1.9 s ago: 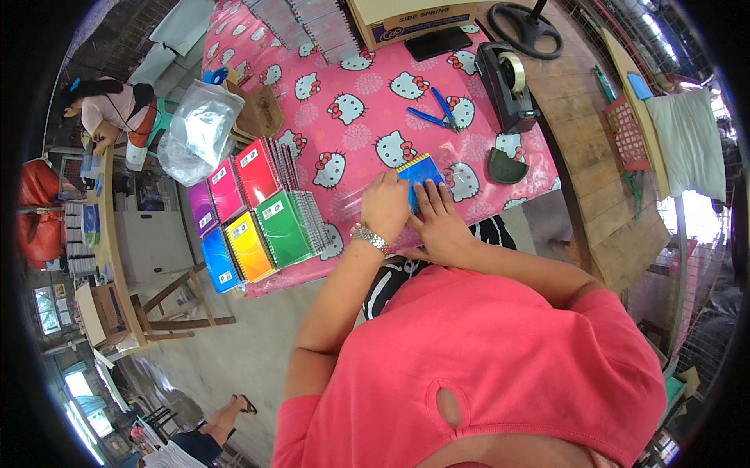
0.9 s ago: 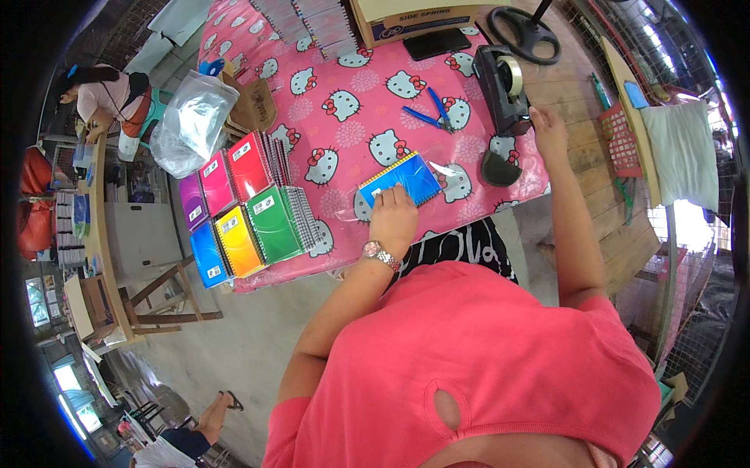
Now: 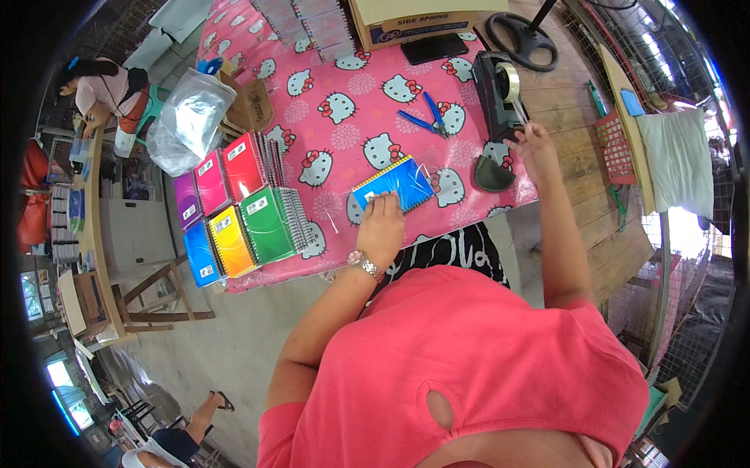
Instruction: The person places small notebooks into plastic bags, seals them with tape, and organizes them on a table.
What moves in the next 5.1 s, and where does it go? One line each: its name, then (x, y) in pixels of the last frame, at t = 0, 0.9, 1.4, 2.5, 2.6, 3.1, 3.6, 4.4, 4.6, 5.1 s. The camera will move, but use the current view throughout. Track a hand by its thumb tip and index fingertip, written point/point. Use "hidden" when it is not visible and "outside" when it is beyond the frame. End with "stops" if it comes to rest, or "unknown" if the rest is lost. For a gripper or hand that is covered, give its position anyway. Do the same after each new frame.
plastic-wrapped stack of small spiral notebooks: (394, 191) (385, 193) (392, 194) (380, 190) (375, 195) (375, 211) (376, 212) (373, 207) (376, 204) (378, 205)
left hand: (400, 219)/(393, 193) (399, 226)/(392, 206) (404, 220)/(398, 200) (311, 180)/(352, 186) (312, 194)/(348, 191) (315, 233)/(341, 200) (339, 264)/(338, 211) (370, 239)/(368, 215) (393, 240)/(376, 216) (419, 253)/(394, 212)
right hand: (527, 126)/(527, 126) (387, 219)/(387, 219) (408, 195)/(412, 191) (436, 173)/(410, 184) (432, 182)/(406, 190) (405, 224)/(408, 182) (407, 251)/(402, 202) (391, 261)/(383, 225) (393, 248)/(385, 218) (519, 117)/(519, 119)

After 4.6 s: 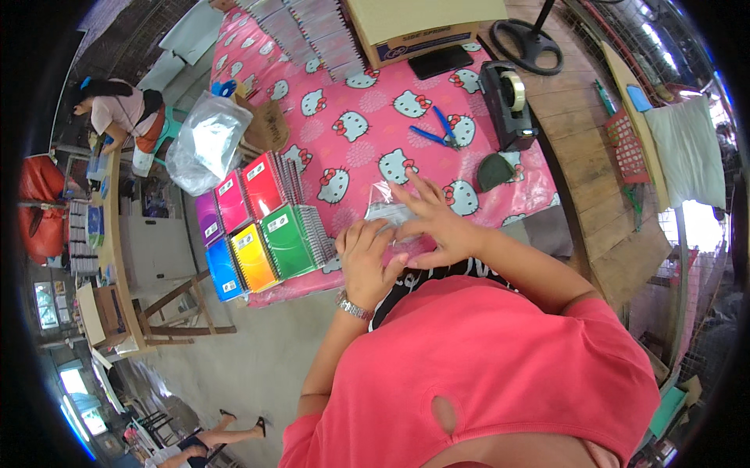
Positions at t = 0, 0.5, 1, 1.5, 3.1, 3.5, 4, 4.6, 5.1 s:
left hand: (410, 253)/(393, 230) (435, 264)/(410, 226) (432, 260)/(423, 226) (429, 260)/(422, 226) (390, 246)/(383, 225) (385, 230)/(378, 224) (384, 227)/(377, 212) (385, 212)/(385, 205) (380, 209)/(373, 197)
right hand: (410, 260)/(401, 231) (528, 124)/(528, 126) (519, 147)/(522, 149) (403, 217)/(417, 205) (405, 243)/(394, 198) (398, 215)/(391, 177) (525, 124)/(525, 126) (523, 150)/(523, 149) (392, 210)/(401, 186)

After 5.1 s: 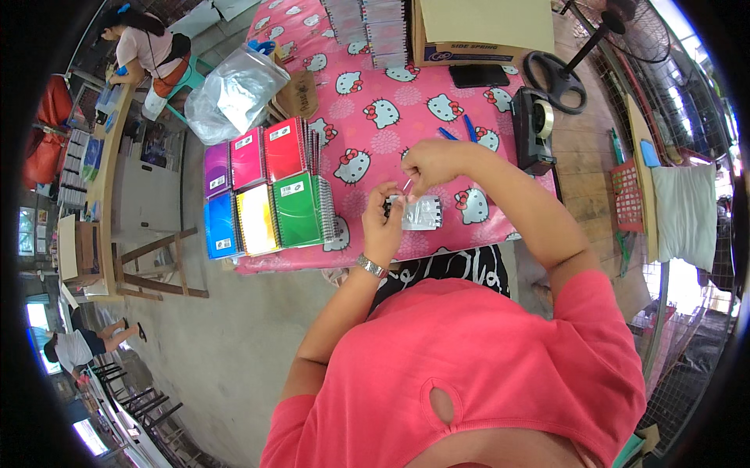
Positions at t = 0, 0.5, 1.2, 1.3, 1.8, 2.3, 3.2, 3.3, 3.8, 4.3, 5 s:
plastic-wrapped stack of small spiral notebooks: (416, 213) (417, 212) (406, 221) (403, 220) (403, 221) (407, 219) (405, 223) (401, 221) (400, 220) (409, 216) (408, 210)
left hand: (398, 198)/(394, 185) (393, 196)/(388, 183) (406, 241)/(388, 207) (402, 238)/(385, 202) (350, 231)/(362, 222) (387, 202)/(390, 176) (398, 242)/(394, 212) (405, 245)/(404, 218) (383, 238)/(381, 220) (438, 247)/(412, 225) (453, 249)/(433, 209)
right hand: (411, 201)/(423, 180) (415, 189)/(423, 180) (427, 240)/(422, 193) (421, 237)/(421, 189) (449, 211)/(441, 201) (444, 235)/(426, 219) (431, 258)/(410, 233) (432, 257)/(410, 231) (432, 256)/(410, 231) (437, 255)/(416, 224) (551, 140)/(551, 139)

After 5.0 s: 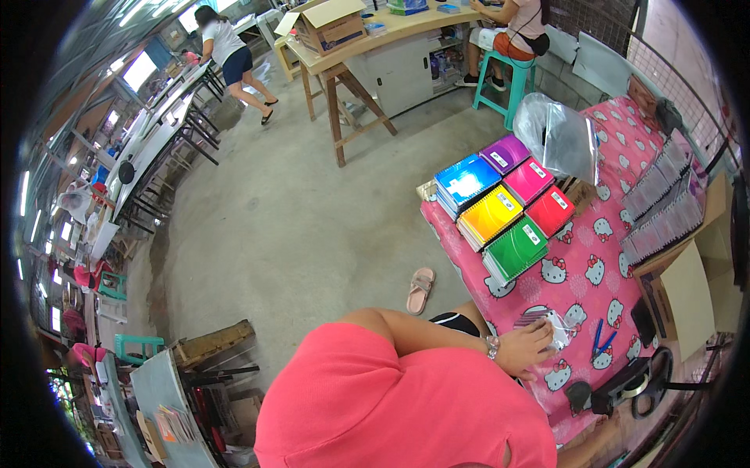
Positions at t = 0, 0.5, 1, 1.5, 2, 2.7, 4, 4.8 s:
plastic-wrapped stack of small spiral notebooks: (546, 331) (546, 329) (545, 326) (548, 326) (550, 326) (571, 321) (545, 323) (544, 332)
left hand: (527, 379)/(556, 349) (529, 374)/(556, 349) (527, 372)/(558, 347) (528, 367)/(555, 349) (532, 370)/(554, 345) (548, 355)/(554, 351) (531, 330)/(539, 325) (537, 324)/(553, 315)
right hand: (613, 406)/(613, 405) (595, 417)/(593, 415) (577, 337)/(574, 340) (559, 342)/(561, 346) (561, 340)/(566, 347) (561, 345)/(577, 333) (542, 334)/(561, 318) (610, 407)/(608, 407)

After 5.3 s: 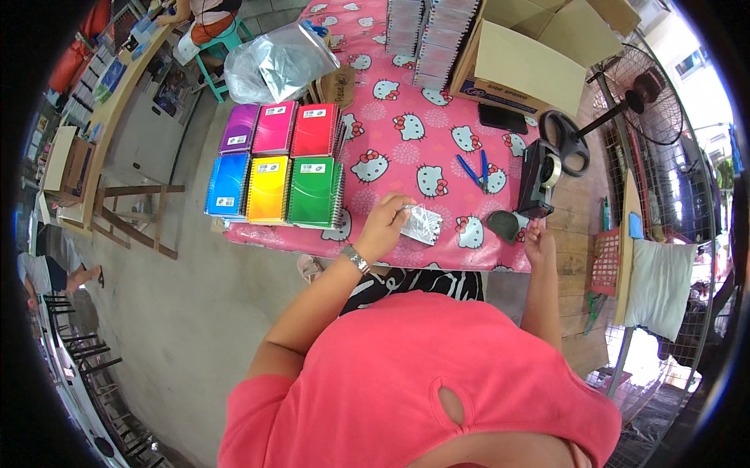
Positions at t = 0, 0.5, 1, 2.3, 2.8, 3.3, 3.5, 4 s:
plastic-wrapped stack of small spiral notebooks: (420, 223) (416, 224) (414, 226) (386, 85) (388, 74) (395, 60) stops
left hand: (405, 214)/(413, 206) (403, 208)/(407, 203) (399, 220)/(406, 211) (402, 243)/(400, 223) (401, 246)/(398, 227) (402, 247)/(398, 229) (403, 246)/(399, 226) (402, 243)/(402, 223)
right hand: (537, 218)/(534, 216) (415, 213)/(434, 200) (420, 211)/(423, 221) (381, 92)/(401, 82) (376, 96)/(382, 77) (380, 81)/(386, 68) (380, 94)/(389, 73) (454, 133)/(456, 126)

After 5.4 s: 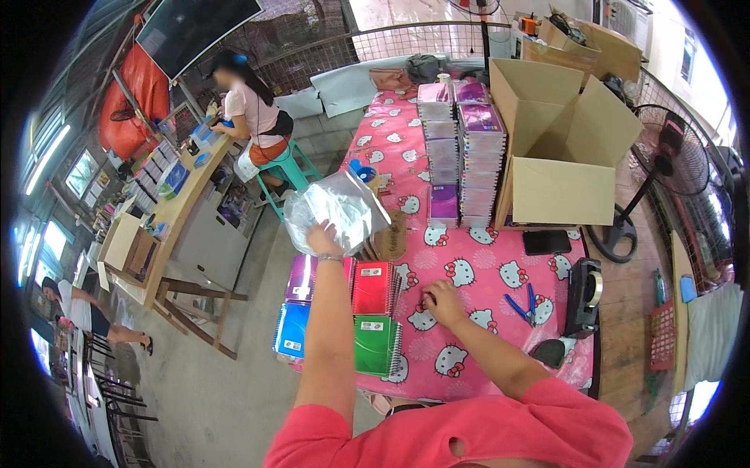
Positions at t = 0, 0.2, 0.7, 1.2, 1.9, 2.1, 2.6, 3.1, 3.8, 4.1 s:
single clear plastic sheet: hidden (329, 226) (309, 223) (299, 246) (375, 359) (430, 367) (483, 328) (473, 372) (475, 375) (467, 357)
pile of clear plastic sheets: (347, 213) (347, 213) (349, 209) (356, 191) (374, 217) stops
left hand: (320, 223)/(319, 218) (302, 237)/(314, 237) (299, 237)/(306, 230) (285, 260)/(287, 258) (369, 383)/(375, 383) (413, 404)/(419, 399) (432, 315)/(431, 315) (461, 359)/(454, 351) (450, 340)/(448, 337) (487, 322)/(487, 320)
right hand: (427, 297)/(426, 290) (430, 268)/(431, 259) (348, 248)/(346, 236) (377, 190)/(377, 193) (358, 276)/(344, 275) (437, 332)/(405, 313) (533, 336)/(529, 336) (503, 394)/(504, 388) (521, 400)/(523, 377) (504, 378)/(502, 357)

